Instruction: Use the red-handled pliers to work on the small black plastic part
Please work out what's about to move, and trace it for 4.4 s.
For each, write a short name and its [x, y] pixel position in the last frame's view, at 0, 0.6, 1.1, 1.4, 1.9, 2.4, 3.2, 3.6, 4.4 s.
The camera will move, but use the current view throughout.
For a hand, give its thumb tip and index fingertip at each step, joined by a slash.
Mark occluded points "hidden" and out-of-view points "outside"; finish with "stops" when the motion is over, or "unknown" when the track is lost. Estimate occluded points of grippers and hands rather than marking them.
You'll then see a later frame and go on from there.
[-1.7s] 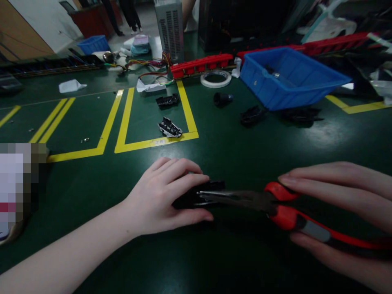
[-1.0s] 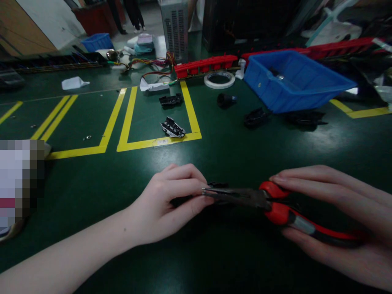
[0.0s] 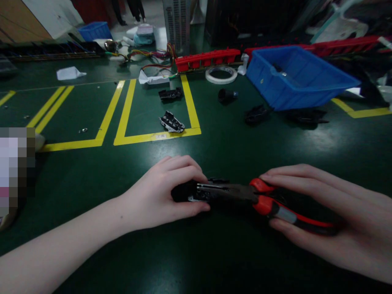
red-handled needle-nose pliers: [265, 198] [261, 197] [259, 196] [259, 197] [258, 196] [262, 199] [257, 196] [258, 194] [261, 164]
small black plastic part: [197, 193] [196, 193] [196, 193] [196, 194] [196, 193] [197, 193] [199, 192] [198, 190] [207, 192]
left hand: [205, 204]/[207, 188] [207, 204]/[207, 189] [207, 206]/[200, 191] [205, 206]/[199, 191] [205, 204]/[199, 189] [205, 205]/[200, 190] [207, 205]/[202, 189] [201, 193]/[204, 189] [202, 188]/[210, 194]
right hand: [275, 213]/[260, 181] [272, 212]/[257, 181] [268, 211]/[256, 183] [271, 213]/[258, 183] [271, 211]/[256, 180] [275, 213]/[257, 183] [269, 211]/[255, 183] [268, 210]/[254, 180] [268, 178]/[263, 155]

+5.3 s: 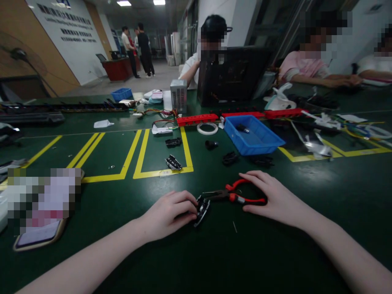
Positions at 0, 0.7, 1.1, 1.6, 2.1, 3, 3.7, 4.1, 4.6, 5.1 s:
red-handled needle-nose pliers: [234, 194] [232, 188] [232, 186] [236, 180] [251, 187] [241, 199] [233, 210] [229, 211] [234, 210] [234, 209]
small black plastic part: [202, 211] [202, 215] [203, 214] [203, 217] [201, 224] [200, 220] stops
left hand: [192, 217]/[197, 216] [193, 219]/[196, 218] [195, 222]/[199, 220] [194, 220]/[198, 220] [196, 235]/[202, 224] [208, 235]/[201, 214] [207, 234]/[198, 212] [206, 233]/[199, 213] [206, 233]/[198, 214] [206, 232]/[197, 217]
right hand: [245, 206]/[239, 175] [241, 200]/[240, 177] [242, 201]/[241, 169] [243, 192]/[248, 175] [251, 193]/[281, 159] [253, 198]/[254, 185] [246, 207]/[245, 190] [242, 210]/[242, 190] [248, 208]/[246, 191] [247, 207]/[246, 191]

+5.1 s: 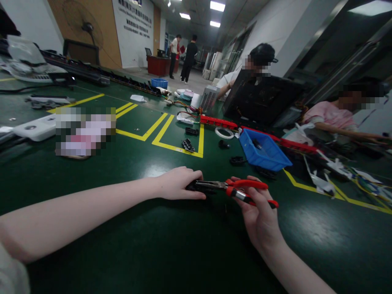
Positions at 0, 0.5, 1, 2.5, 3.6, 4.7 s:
red-handled needle-nose pliers: [235, 187] [234, 188] [234, 187] [230, 193] [237, 192] [238, 192]
left hand: [205, 197]/[199, 186] [206, 197]/[199, 187] [208, 196]/[197, 189] [200, 202]/[220, 177] [197, 197]/[213, 187] [201, 198]/[204, 191]
right hand: [249, 184]/[250, 178] [247, 183]/[249, 179] [247, 185]/[249, 178] [242, 190]/[245, 182] [248, 187]/[248, 179] [251, 187]/[251, 178]

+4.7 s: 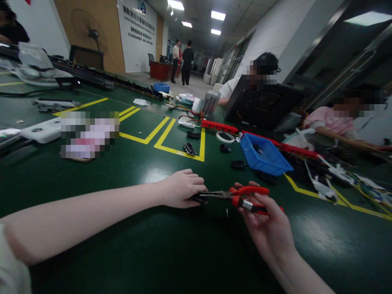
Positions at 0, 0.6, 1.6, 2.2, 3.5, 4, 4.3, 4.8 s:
left hand: [203, 202]/[205, 195] [206, 203]/[214, 180] [206, 203]/[216, 181] [206, 205]/[217, 184] [207, 207]/[210, 193] stops

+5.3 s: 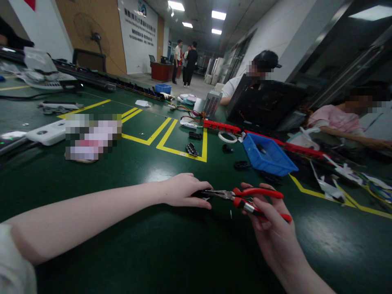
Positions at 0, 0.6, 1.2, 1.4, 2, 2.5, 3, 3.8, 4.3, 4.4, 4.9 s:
red-handled needle-nose pliers: [242, 198] [242, 199] [237, 196] [238, 196] [238, 197] [238, 198] [240, 199] [268, 209] [256, 201] [253, 200] [251, 196]
left hand: [211, 209]/[212, 194] [212, 210]/[209, 194] [209, 213]/[208, 193] [210, 211]/[208, 195] [208, 215]/[211, 195] [210, 213]/[210, 196] [211, 209]/[211, 194] [207, 209]/[217, 190] [207, 201]/[214, 201] stops
right hand: [252, 195]/[260, 184] [253, 196]/[261, 184] [246, 192]/[249, 184] [247, 193]/[251, 183] [246, 194]/[249, 184] [247, 192]/[250, 184] [250, 195]/[258, 185] [272, 211]/[297, 199] [279, 194]/[278, 188] [275, 193]/[271, 188] [272, 187]/[263, 185]

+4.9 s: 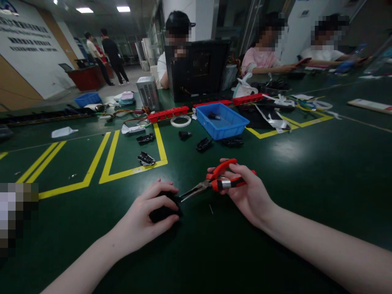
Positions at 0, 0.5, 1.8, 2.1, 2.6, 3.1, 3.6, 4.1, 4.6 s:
red-handled needle-nose pliers: [216, 180] [208, 174] [202, 181] [204, 182] stops
small black plastic part: [167, 210] [164, 206] [165, 203] stops
left hand: [174, 215]/[178, 212] [170, 209]/[173, 202] [171, 208]/[173, 180] [172, 203]/[175, 182] [173, 203]/[175, 182] [173, 204]/[176, 180] [172, 203]/[175, 180] [173, 205]/[173, 177] [174, 208]/[170, 175]
right hand: [228, 161]/[223, 159] [220, 174]/[216, 153] [213, 172]/[208, 163] [214, 173]/[209, 164] [212, 167]/[210, 163] stops

